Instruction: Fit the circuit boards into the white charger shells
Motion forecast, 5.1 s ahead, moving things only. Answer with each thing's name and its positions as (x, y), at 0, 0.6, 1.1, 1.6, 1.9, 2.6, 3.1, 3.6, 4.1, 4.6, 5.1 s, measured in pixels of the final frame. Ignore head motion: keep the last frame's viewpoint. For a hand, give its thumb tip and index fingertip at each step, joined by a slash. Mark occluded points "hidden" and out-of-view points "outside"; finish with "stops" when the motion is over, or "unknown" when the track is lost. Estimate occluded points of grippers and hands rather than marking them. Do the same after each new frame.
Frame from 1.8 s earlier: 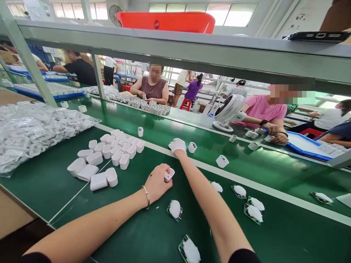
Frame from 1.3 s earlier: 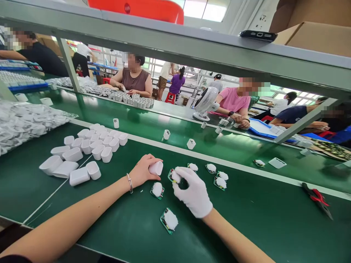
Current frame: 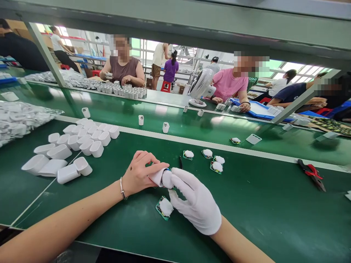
white charger shell: (159, 177) (163, 184) (169, 184) (165, 183) (159, 180) (161, 177) (162, 181) (162, 184) (162, 183) (163, 177) (159, 149)
black tweezers: (180, 164) (180, 164) (180, 164) (183, 174) (184, 177) (188, 171) (189, 174) (195, 173) (194, 174) (196, 177) (177, 166)
left hand: (165, 173)/(167, 166) (172, 191)/(170, 172) (175, 200)/(173, 174) (169, 184)/(176, 168) (165, 180)/(173, 166) (165, 182)/(172, 170) (166, 185)/(174, 175) (163, 185)/(174, 175) (162, 184)/(173, 175) (161, 178)/(170, 167) (150, 153)/(147, 140)
right hand: (172, 185)/(162, 181) (168, 186)/(161, 167) (166, 183)/(163, 173) (178, 169)/(179, 163) (183, 173)/(181, 170) (188, 168)/(190, 168) (183, 166)/(183, 170) (188, 167)/(189, 171) (185, 168)/(186, 172) (188, 163)/(189, 164) (163, 148)/(164, 143)

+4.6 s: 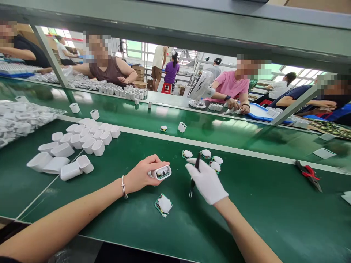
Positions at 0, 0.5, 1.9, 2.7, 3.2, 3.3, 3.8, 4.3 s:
white charger shell: (162, 172) (159, 147) (164, 121) stops
white charger shell: (115, 131) (115, 131) (144, 144) (155, 181) (155, 182) (157, 179) (167, 180) (166, 178)
green circuit board with white pad: (163, 129) (163, 129) (167, 162) (165, 180) (163, 177) (163, 177) (170, 181) (167, 178)
black tweezers: (195, 175) (176, 165) (176, 165) (176, 165) (176, 165) (176, 165) (176, 165) (174, 173)
left hand: (161, 177)/(170, 165) (151, 152)/(148, 140) (148, 149)/(146, 140) (156, 192)/(161, 179) (158, 194)/(164, 177) (161, 193)/(166, 172) (165, 194)/(176, 171) (166, 187)/(175, 170)
right hand: (187, 163)/(188, 164) (163, 148)/(164, 143) (169, 167)/(172, 156) (175, 186)/(171, 175) unknown

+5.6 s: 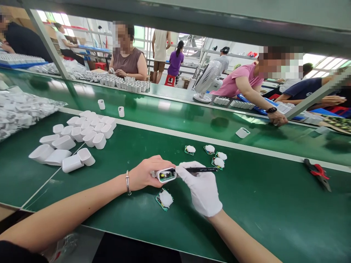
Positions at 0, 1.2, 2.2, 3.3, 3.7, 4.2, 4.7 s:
white charger shell: (166, 175) (164, 173) (186, 120) (159, 117) stops
white charger shell: (108, 131) (108, 131) (103, 124) (147, 146) (154, 156) (160, 167) (160, 168)
green circuit board with white pad: (167, 175) (163, 167) (187, 123) hidden hidden hidden hidden
green circuit board with white pad: (190, 150) (190, 150) (190, 150) (187, 154) (182, 159) (169, 173) (167, 169)
black tweezers: (196, 169) (180, 197) stops
left hand: (167, 178)/(176, 173) (161, 171)/(172, 158) (109, 126)/(109, 125) (147, 155)/(147, 143) (155, 162)/(156, 150) (160, 169)/(163, 159) (161, 169)/(165, 159)
right hand: (176, 166)/(180, 167) (181, 163)/(181, 161) (186, 124)/(189, 121) (188, 157)/(189, 149) (184, 163)/(188, 154) (176, 175)/(176, 169) (175, 175)/(168, 168)

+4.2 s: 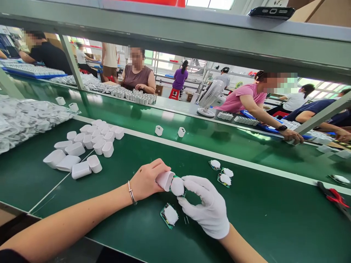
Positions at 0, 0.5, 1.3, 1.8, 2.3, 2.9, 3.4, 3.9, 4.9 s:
white charger shell: (165, 180) (166, 180) (179, 193) (181, 193) (174, 185) (178, 187) (176, 182) (171, 180) (170, 184)
green circuit board with white pad: (177, 186) (174, 183) hidden hidden (180, 186) (178, 191) (174, 181) (170, 179) (170, 184)
black tweezers: (185, 216) (185, 216) (185, 216) (185, 216) (185, 216) (185, 216) (185, 216) (201, 181) (211, 190)
left hand: (166, 182)/(170, 172) (166, 182)/(171, 171) (173, 187)/(176, 182) (174, 188)/(176, 184) (173, 189)/(172, 176) (175, 193)/(180, 179) (173, 188)/(179, 181) (172, 184)/(176, 178) (172, 187)/(177, 183)
right hand: (183, 189)/(184, 183) (181, 189)/(174, 182) (184, 184)/(178, 179) (185, 179)/(176, 182) (187, 173)/(171, 170) (182, 180)/(171, 174) (188, 179)/(183, 175) (193, 175)/(197, 180) (206, 185)/(199, 186)

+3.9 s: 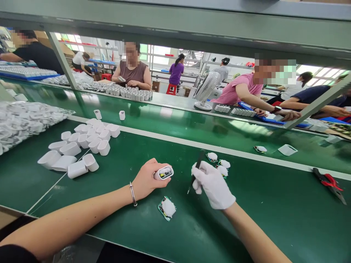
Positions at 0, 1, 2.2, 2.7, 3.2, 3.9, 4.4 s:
white charger shell: (165, 173) (161, 177) (167, 181) (167, 180) (170, 184) stops
green circuit board with white pad: (166, 173) (165, 178) (167, 183) (167, 182) (169, 186) stops
black tweezers: (195, 172) (203, 180) (193, 174) stops
left hand: (168, 177)/(172, 172) (168, 180)/(173, 177) (170, 187)/(176, 181) (170, 186)/(176, 181) (171, 191)/(174, 186) stops
right hand: (189, 168)/(193, 172) (199, 176)/(193, 178) (193, 167)/(187, 172) (195, 168)/(189, 172) (193, 166)/(192, 172) stops

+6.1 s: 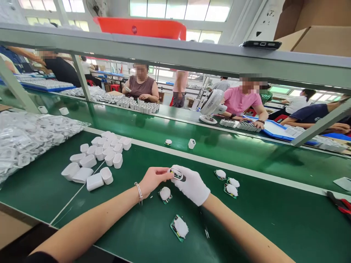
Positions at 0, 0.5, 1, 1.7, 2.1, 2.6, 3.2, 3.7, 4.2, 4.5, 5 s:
white charger shell: (176, 174) (176, 151) (177, 131) stops
white charger shell: (126, 144) (127, 140) (149, 155) (164, 176) (163, 176) (164, 177) (169, 184) (163, 173) (165, 175) (169, 180) (169, 180)
green circuit board with white pad: (168, 142) (168, 142) (165, 145) (175, 180) (171, 181) (172, 184) (172, 187) (165, 174) (167, 177) (171, 182) (171, 182)
black tweezers: (204, 223) (204, 223) (204, 223) (204, 223) (204, 223) (204, 223) (204, 223) (204, 223) (193, 184) (187, 170) (183, 170)
left hand: (172, 172)/(172, 169) (126, 146)/(131, 140) (148, 158)/(150, 157) (166, 184)/(169, 169) (164, 181)/(169, 168) (163, 180)/(169, 167) (172, 192)/(177, 176) (164, 180)/(169, 173) (165, 183)/(169, 170) (168, 188)/(173, 175) (168, 188)/(173, 175)
right hand: (172, 176)/(169, 168) (195, 139)/(197, 135) (161, 144)/(161, 142) (173, 181)/(174, 170) (174, 185)/(175, 170) unknown

